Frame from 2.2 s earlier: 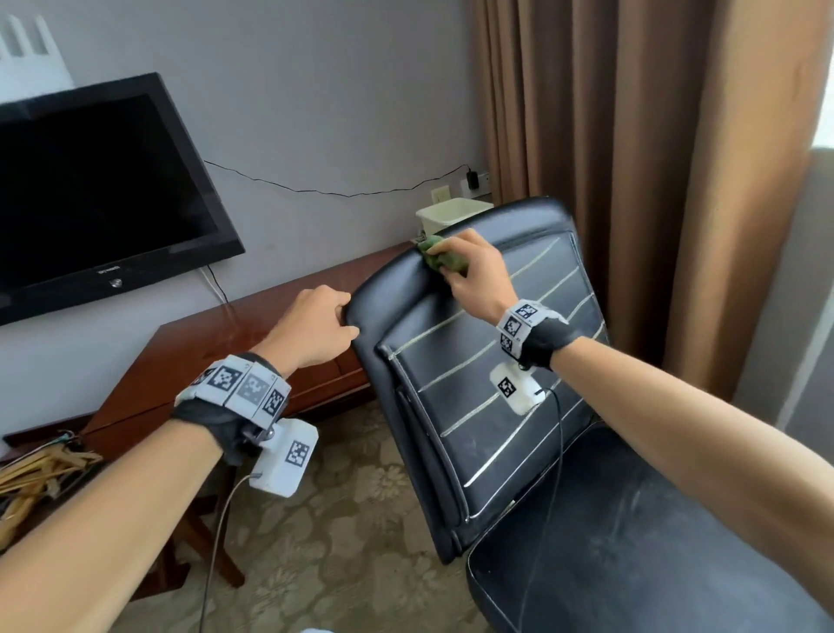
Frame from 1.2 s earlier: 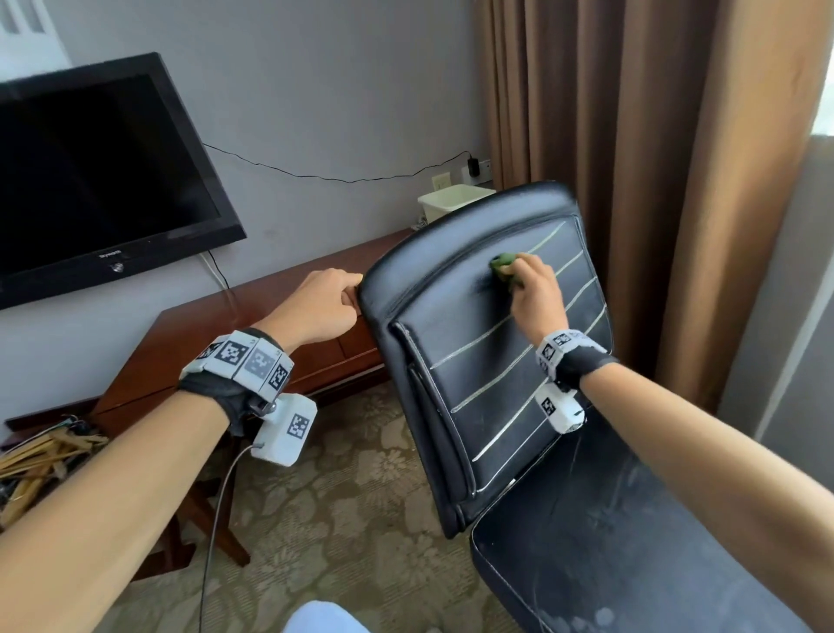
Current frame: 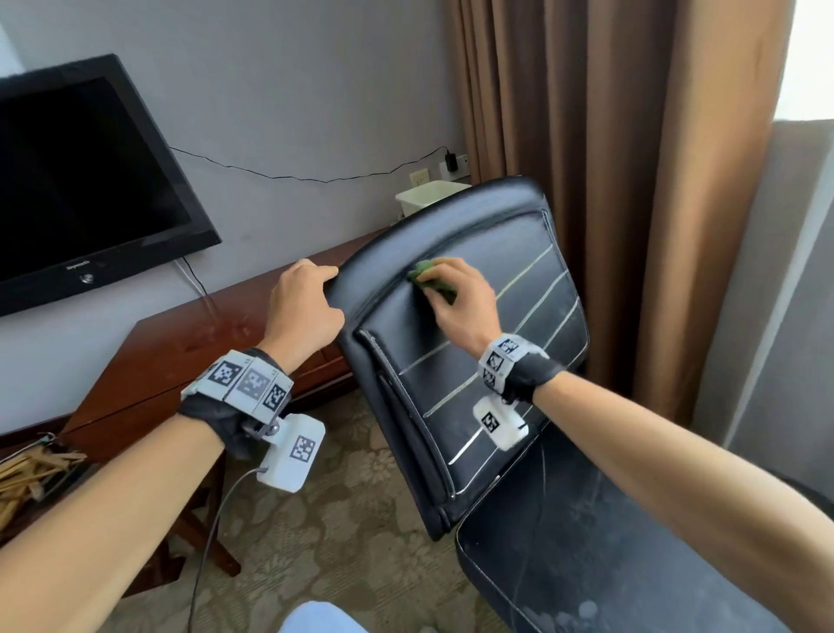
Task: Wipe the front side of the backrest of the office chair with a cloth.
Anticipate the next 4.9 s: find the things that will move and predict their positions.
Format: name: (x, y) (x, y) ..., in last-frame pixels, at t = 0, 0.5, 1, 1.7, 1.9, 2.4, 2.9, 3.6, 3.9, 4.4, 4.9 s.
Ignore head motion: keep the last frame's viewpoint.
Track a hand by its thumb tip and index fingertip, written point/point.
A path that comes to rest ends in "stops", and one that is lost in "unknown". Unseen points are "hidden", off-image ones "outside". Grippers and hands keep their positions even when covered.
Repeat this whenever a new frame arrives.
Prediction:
green cloth: (427, 275) (350, 309) (407, 386) (373, 334) (398, 394) (411, 395) (398, 355) (416, 312) (430, 315) (601, 232) (507, 270)
black leather office chair: (511, 402) (503, 401) (509, 406) (505, 404) (505, 406) (506, 405) (508, 397) (532, 378) (535, 372) (542, 374) (549, 377)
left hand: (321, 310)/(334, 273) (305, 301)/(329, 272) (315, 304)/(332, 271) (313, 305)/(330, 271) (315, 306)/(335, 276) (325, 310)/(345, 274) (356, 340)/(370, 320) (373, 315)/(388, 290) (379, 309)/(389, 289) (398, 312)/(395, 292) (395, 313)/(396, 296)
right hand: (428, 292)/(418, 284) (364, 324)/(345, 311) (406, 413)/(388, 409) (371, 362)/(347, 346) (386, 424)/(370, 412) (426, 417)/(406, 402) (412, 376)/(391, 367) (431, 331)/(408, 311) (432, 329)/(411, 320) (619, 249)/(606, 235) (509, 297)/(505, 279)

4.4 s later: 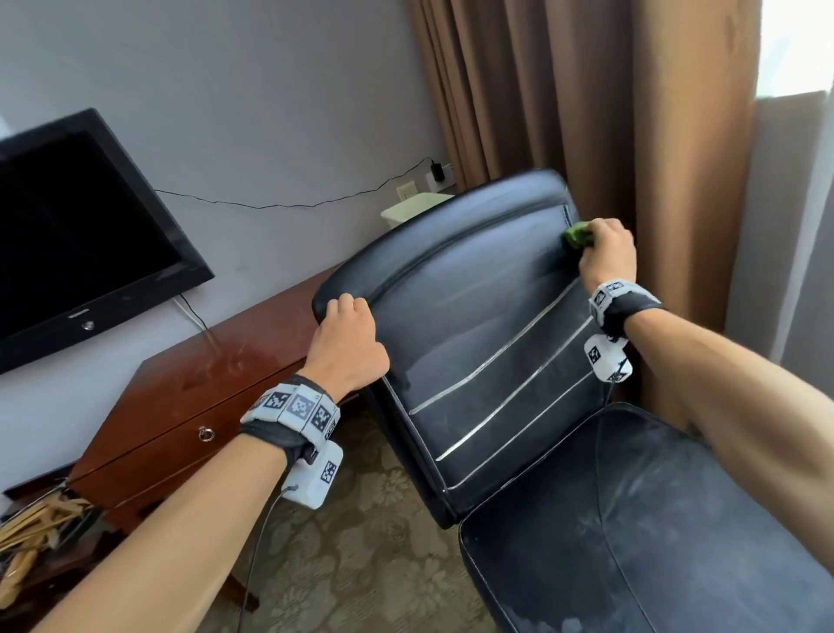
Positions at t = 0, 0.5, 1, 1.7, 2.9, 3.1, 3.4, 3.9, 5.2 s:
green cloth: (579, 236) (480, 288) (544, 232) (552, 225) (574, 244) (570, 252) (530, 290) (578, 259) (424, 396)
left hand: (364, 345)/(361, 323) (361, 346)/(362, 327) (359, 349)/(364, 326) (355, 359)/(362, 330) (347, 360)/(360, 322) (352, 364)/(360, 327) (374, 382)/(359, 326) (385, 397)/(358, 325) (378, 399)/(357, 328)
right hand: (599, 252)/(585, 239) (485, 315)/(479, 297) (567, 249)/(545, 234) (555, 235)/(553, 217) (560, 258)/(570, 249) (567, 268)/(574, 239) (518, 313)/(518, 292) (571, 276)/(583, 255) (427, 435)/(404, 411)

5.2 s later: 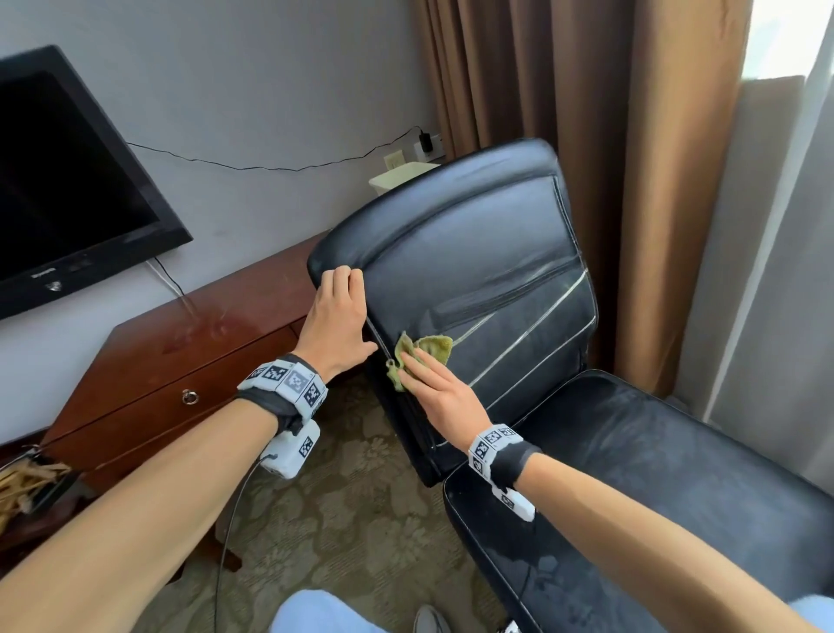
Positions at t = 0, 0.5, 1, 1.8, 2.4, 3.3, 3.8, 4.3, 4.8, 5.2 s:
green cloth: (418, 355) (541, 255) (494, 256) (521, 261) (544, 268) (433, 388) (431, 319) (556, 265) (595, 298) (540, 253)
left hand: (375, 356)/(355, 286) (376, 352)/(358, 286) (376, 353)/(357, 287) (376, 352)/(357, 284) (378, 352)/(354, 281) (371, 356)/(355, 288) (385, 337)/(358, 284) (388, 327)/(359, 280) stops
right hand: (420, 392)/(399, 368) (544, 280)/(527, 254) (481, 284)/(470, 255) (528, 286)/(500, 265) (530, 294)/(523, 271) (436, 426)/(416, 395) (433, 356)/(416, 328) (560, 290)/(550, 266) (584, 315)/(588, 305) (534, 275)/(527, 252)

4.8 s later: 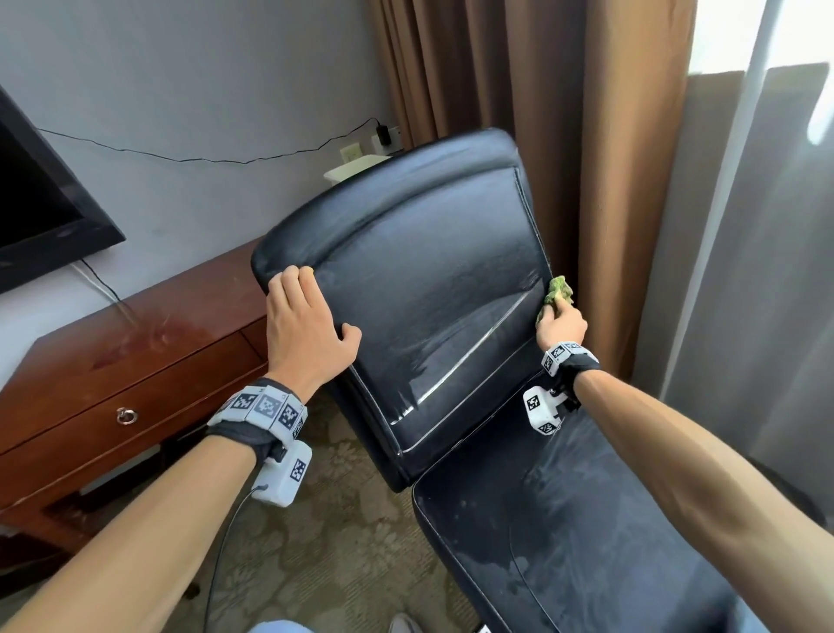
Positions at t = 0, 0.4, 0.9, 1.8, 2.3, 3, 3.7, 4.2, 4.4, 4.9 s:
green cloth: (558, 292) (502, 248) (545, 337) (548, 325) (476, 282) (527, 335) (520, 327) (462, 328) (424, 335) (511, 350)
right hand: (547, 310)/(551, 299) (497, 271)/(489, 248) (542, 346)/(537, 347) (537, 337)/(540, 338) (469, 316)/(463, 280) (515, 351)/(521, 338) (510, 362)/(507, 331) (461, 365)/(449, 328) (450, 379)/(413, 339) (498, 372)/(501, 354)

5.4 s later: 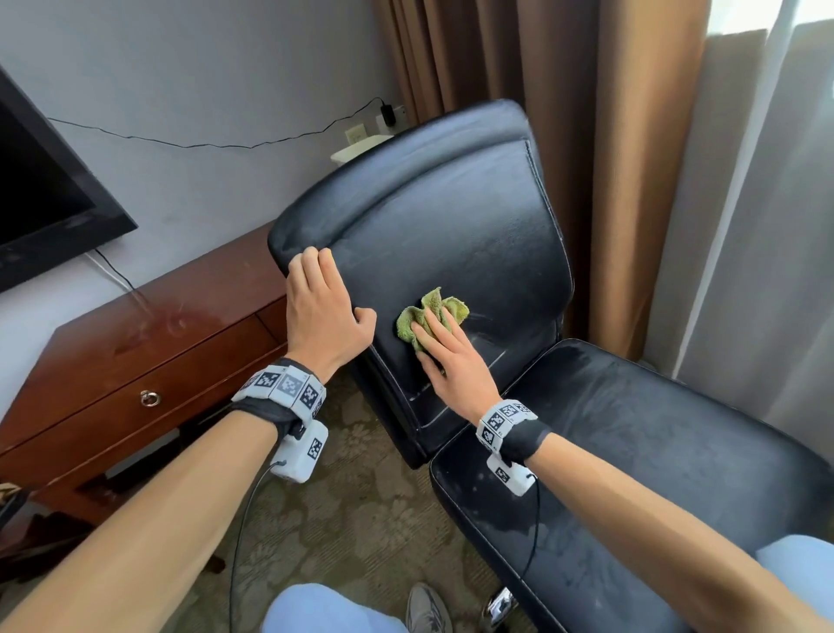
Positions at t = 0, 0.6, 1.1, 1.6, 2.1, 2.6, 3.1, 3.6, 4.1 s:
green cloth: (430, 316) (506, 333) (492, 345) (446, 330) (485, 349) (421, 369) (475, 386) (385, 381) (414, 428)
left hand: (355, 313)/(326, 264) (356, 314)/(326, 264) (356, 311)/(326, 262) (355, 311)/(325, 261) (363, 311)/(324, 261) (365, 341)/(321, 260) stops
right hand: (423, 353)/(417, 323) (493, 344)/(490, 338) (476, 356)/(468, 354) (441, 360)/(435, 334) (469, 361)/(471, 348) (421, 398)/(413, 372) (463, 395)/(455, 412) (373, 416)/(372, 386) (422, 469)/(411, 428)

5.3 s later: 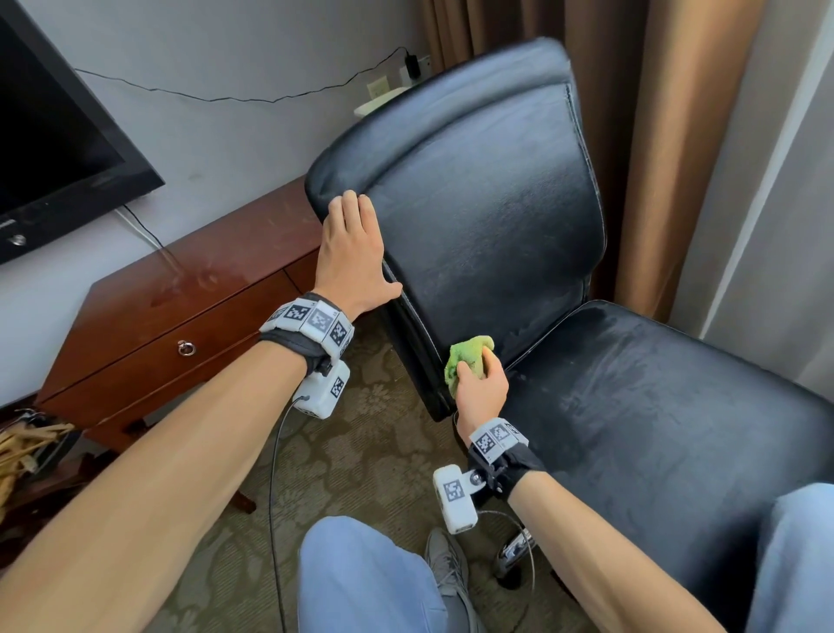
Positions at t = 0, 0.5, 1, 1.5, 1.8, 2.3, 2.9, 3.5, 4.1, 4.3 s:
green cloth: (468, 358) (465, 388) (443, 357) (361, 187) (360, 211) (441, 319) (522, 334) (581, 292) (590, 277) (590, 276)
black leather office chair: (519, 290) (517, 289) (511, 294) (506, 292) (510, 288) (531, 275) (544, 287) (538, 281) stops
left hand: (402, 290)/(357, 205) (397, 291)/(358, 211) (352, 276)/(356, 215) (311, 245)/(338, 184) (301, 250)/(322, 189) (426, 268)/(444, 231) (457, 297)/(470, 222) (457, 302)/(474, 224) (462, 307)/(478, 223) (466, 307)/(481, 224)
right hand: (460, 367)/(481, 348) (460, 385)/(469, 379) (437, 365)/(443, 354) (354, 216)/(345, 190) (366, 247)/(357, 234) (424, 340)/(410, 331) (534, 361)/(521, 339) (590, 293)/(587, 282) (582, 291)/(596, 272) (585, 291)/(590, 276)

